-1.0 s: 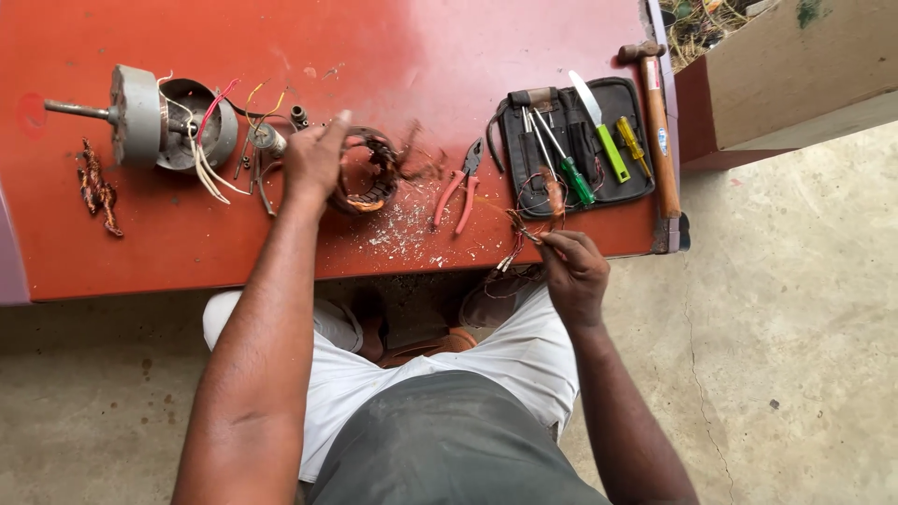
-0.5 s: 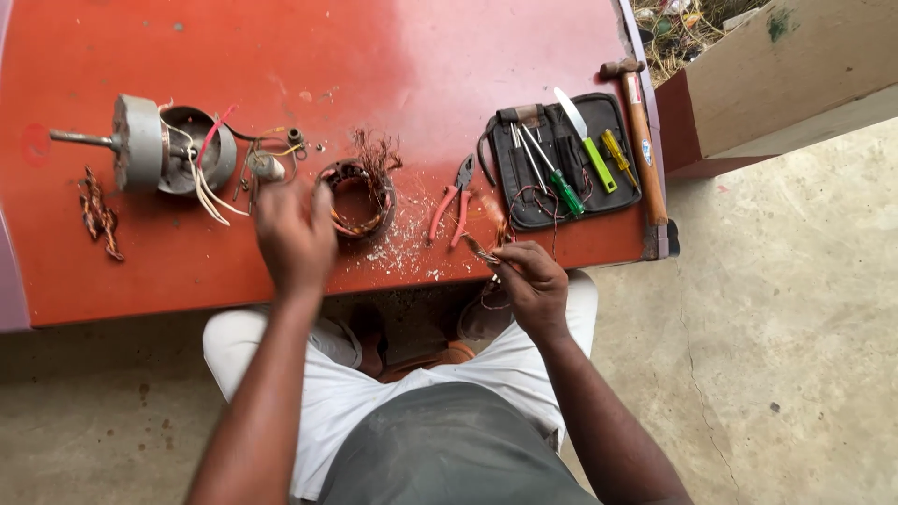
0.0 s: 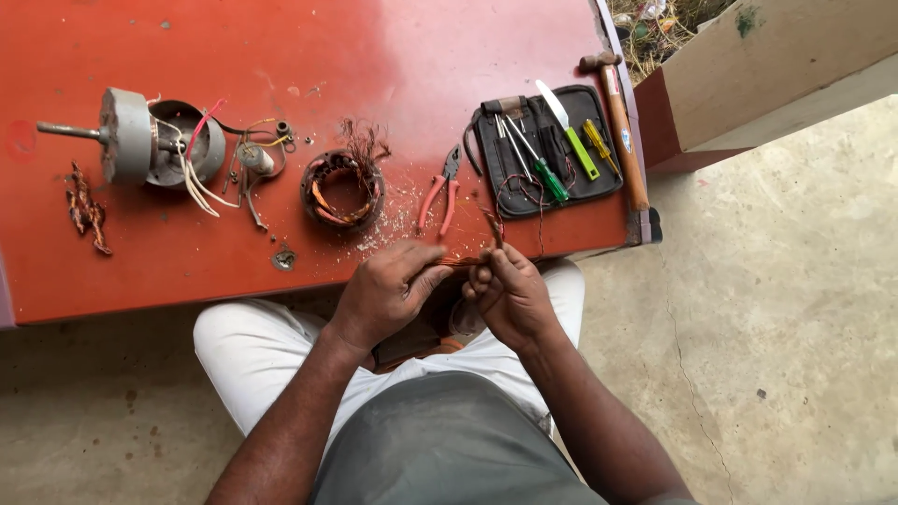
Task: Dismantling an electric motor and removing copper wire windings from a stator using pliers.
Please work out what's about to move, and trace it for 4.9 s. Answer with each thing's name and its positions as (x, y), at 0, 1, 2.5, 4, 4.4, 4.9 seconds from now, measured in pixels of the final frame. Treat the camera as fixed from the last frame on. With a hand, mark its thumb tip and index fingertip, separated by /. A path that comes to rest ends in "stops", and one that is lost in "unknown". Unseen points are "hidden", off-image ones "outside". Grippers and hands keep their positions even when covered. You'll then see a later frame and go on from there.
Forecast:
bundle of copper wire strands: (464, 260) (439, 238) (435, 250) (422, 256) (418, 271) (402, 270)
left hand: (445, 271)/(441, 251) (441, 276)/(429, 236) (450, 305)/(413, 227) (404, 263)/(414, 247) (407, 277)/(412, 263) (389, 275)/(394, 264)
right hand: (502, 251)/(490, 255) (435, 263)/(429, 241) (443, 250)/(439, 237) (436, 272)/(440, 228) (439, 281)/(429, 254) (430, 282)/(413, 254)

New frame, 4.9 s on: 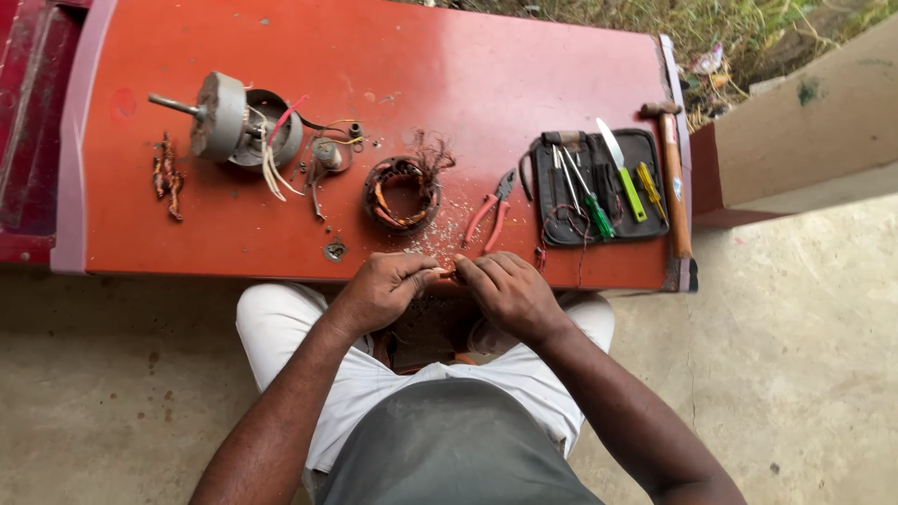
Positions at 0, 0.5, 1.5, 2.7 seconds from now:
bundle of copper wire strands: (448, 272) (442, 259) (415, 218) (423, 253)
left hand: (435, 276)/(440, 267) (426, 262)/(430, 248) (403, 227)/(415, 222) (423, 265)/(432, 266)
right hand: (472, 287)/(461, 258) (455, 268)/(454, 278) (415, 320)/(409, 294) (447, 296)/(444, 269)

